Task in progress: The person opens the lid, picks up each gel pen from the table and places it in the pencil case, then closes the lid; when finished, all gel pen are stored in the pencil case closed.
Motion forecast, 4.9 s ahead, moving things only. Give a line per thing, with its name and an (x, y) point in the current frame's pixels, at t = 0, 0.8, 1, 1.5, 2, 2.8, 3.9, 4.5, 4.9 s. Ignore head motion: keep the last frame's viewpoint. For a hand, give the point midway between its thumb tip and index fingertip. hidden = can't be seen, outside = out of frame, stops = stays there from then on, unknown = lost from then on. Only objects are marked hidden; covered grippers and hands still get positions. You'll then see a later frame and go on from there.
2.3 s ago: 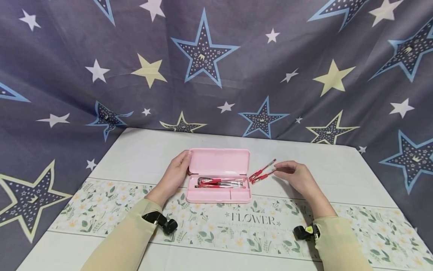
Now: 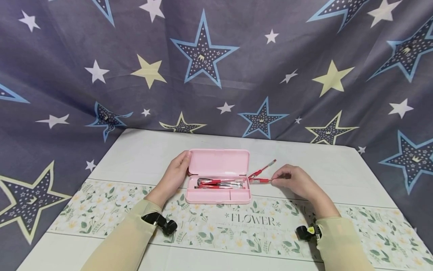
red gel pen with clear barrel: (268, 181) (259, 171) (256, 171) (248, 170) (239, 173) (230, 178) (222, 182) stops
right hand: (267, 180) (260, 172) (256, 172) (249, 171) (240, 175) (231, 180) (223, 183) stops

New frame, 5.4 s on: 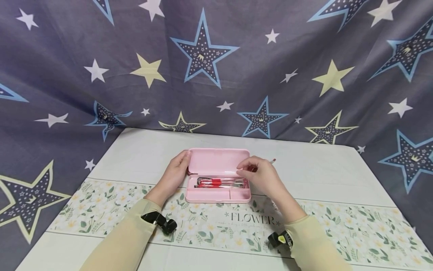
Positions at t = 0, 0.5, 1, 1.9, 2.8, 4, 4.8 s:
red gel pen with clear barrel: (262, 169) (262, 169) (262, 169) (262, 169) (266, 174) (271, 157) (260, 149)
right hand: (234, 171) (247, 163) (261, 162) (263, 165) (266, 169) (274, 162) (263, 155)

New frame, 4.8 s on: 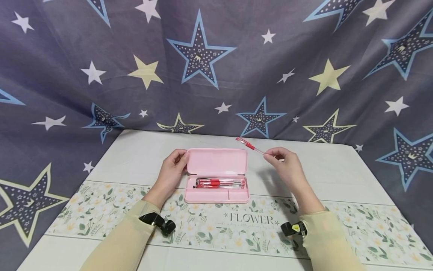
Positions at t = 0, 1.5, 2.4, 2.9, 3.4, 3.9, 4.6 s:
red gel pen with clear barrel: (256, 149) (224, 173) (220, 179) stops
right hand: (261, 154) (231, 175) (227, 180) (228, 180) (228, 180) (229, 179) (231, 172)

